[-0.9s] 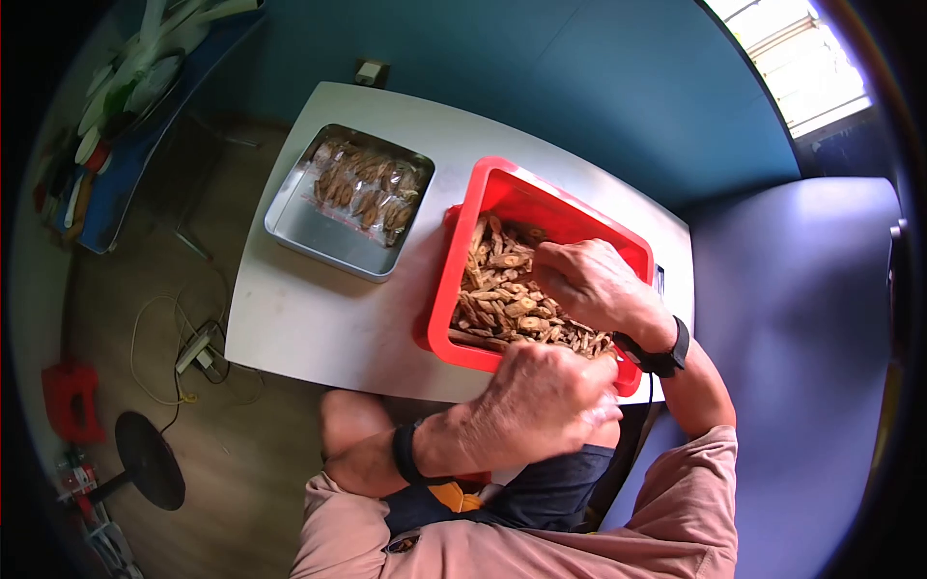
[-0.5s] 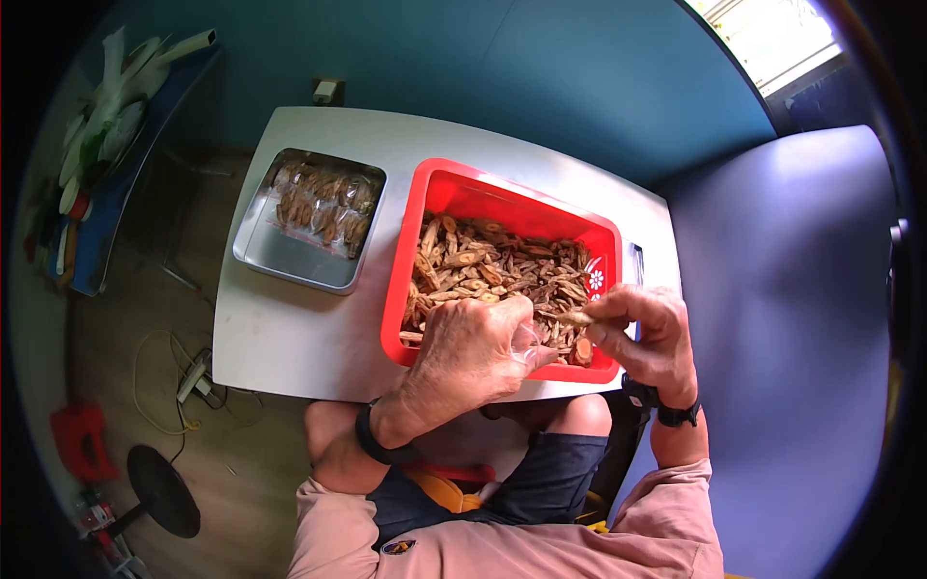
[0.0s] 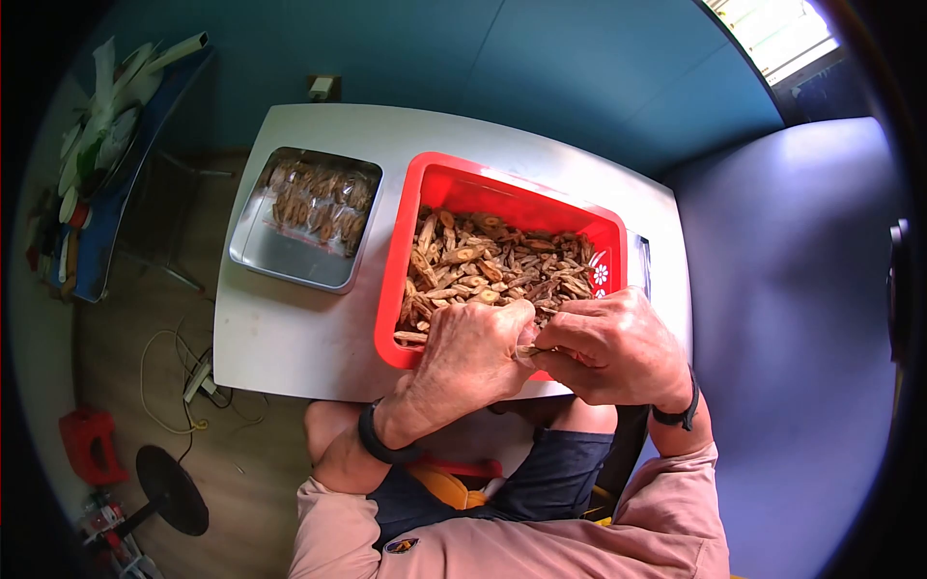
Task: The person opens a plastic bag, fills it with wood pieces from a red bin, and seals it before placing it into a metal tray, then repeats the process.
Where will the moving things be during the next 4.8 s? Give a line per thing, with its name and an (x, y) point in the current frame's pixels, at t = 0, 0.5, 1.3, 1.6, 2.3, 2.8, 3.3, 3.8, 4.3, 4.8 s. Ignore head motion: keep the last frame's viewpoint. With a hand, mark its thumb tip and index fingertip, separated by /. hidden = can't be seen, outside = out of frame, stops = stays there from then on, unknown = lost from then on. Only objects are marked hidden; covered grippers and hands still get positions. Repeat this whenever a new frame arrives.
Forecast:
small clear plastic bag: (526, 345) (527, 359) (584, 406) (600, 476) (558, 537) (555, 534) (557, 536) (551, 535) (530, 536) (493, 510)
left hand: (538, 340)/(517, 332) (541, 349)/(527, 332) (583, 414)/(610, 326) (597, 492)/(611, 419) (560, 536)/(552, 506) (558, 520)/(557, 521) (568, 534)/(563, 524) (558, 534)/(552, 519) (535, 538)/(529, 519) (492, 525)/(497, 512)
right hand: (546, 359)/(551, 349) (540, 360)/(548, 347) (597, 403)/(599, 379) (619, 469)/(622, 443) (573, 529)/(568, 523) (566, 527)/(568, 522) (566, 533)/(570, 525) (573, 530)/(570, 513) (543, 535)/(541, 515) (518, 516)/(516, 499)

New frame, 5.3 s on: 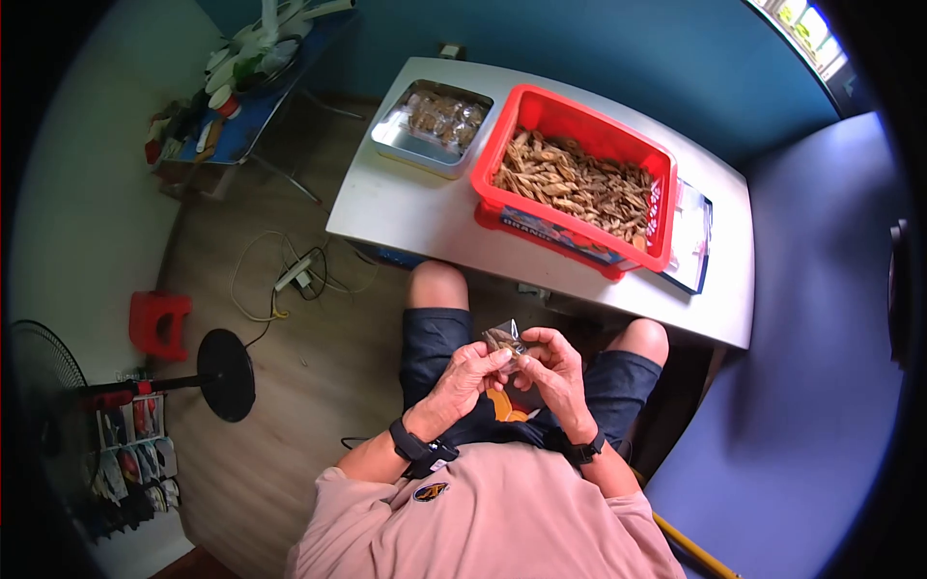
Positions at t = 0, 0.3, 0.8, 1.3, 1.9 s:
small clear plastic bag: (505, 343) (470, 295) (397, 101) (407, 110) (410, 108)
left hand: (503, 349)/(509, 355) (469, 299)/(474, 299) (396, 108)/(394, 114) (407, 114)/(395, 110) (398, 109)/(396, 105)

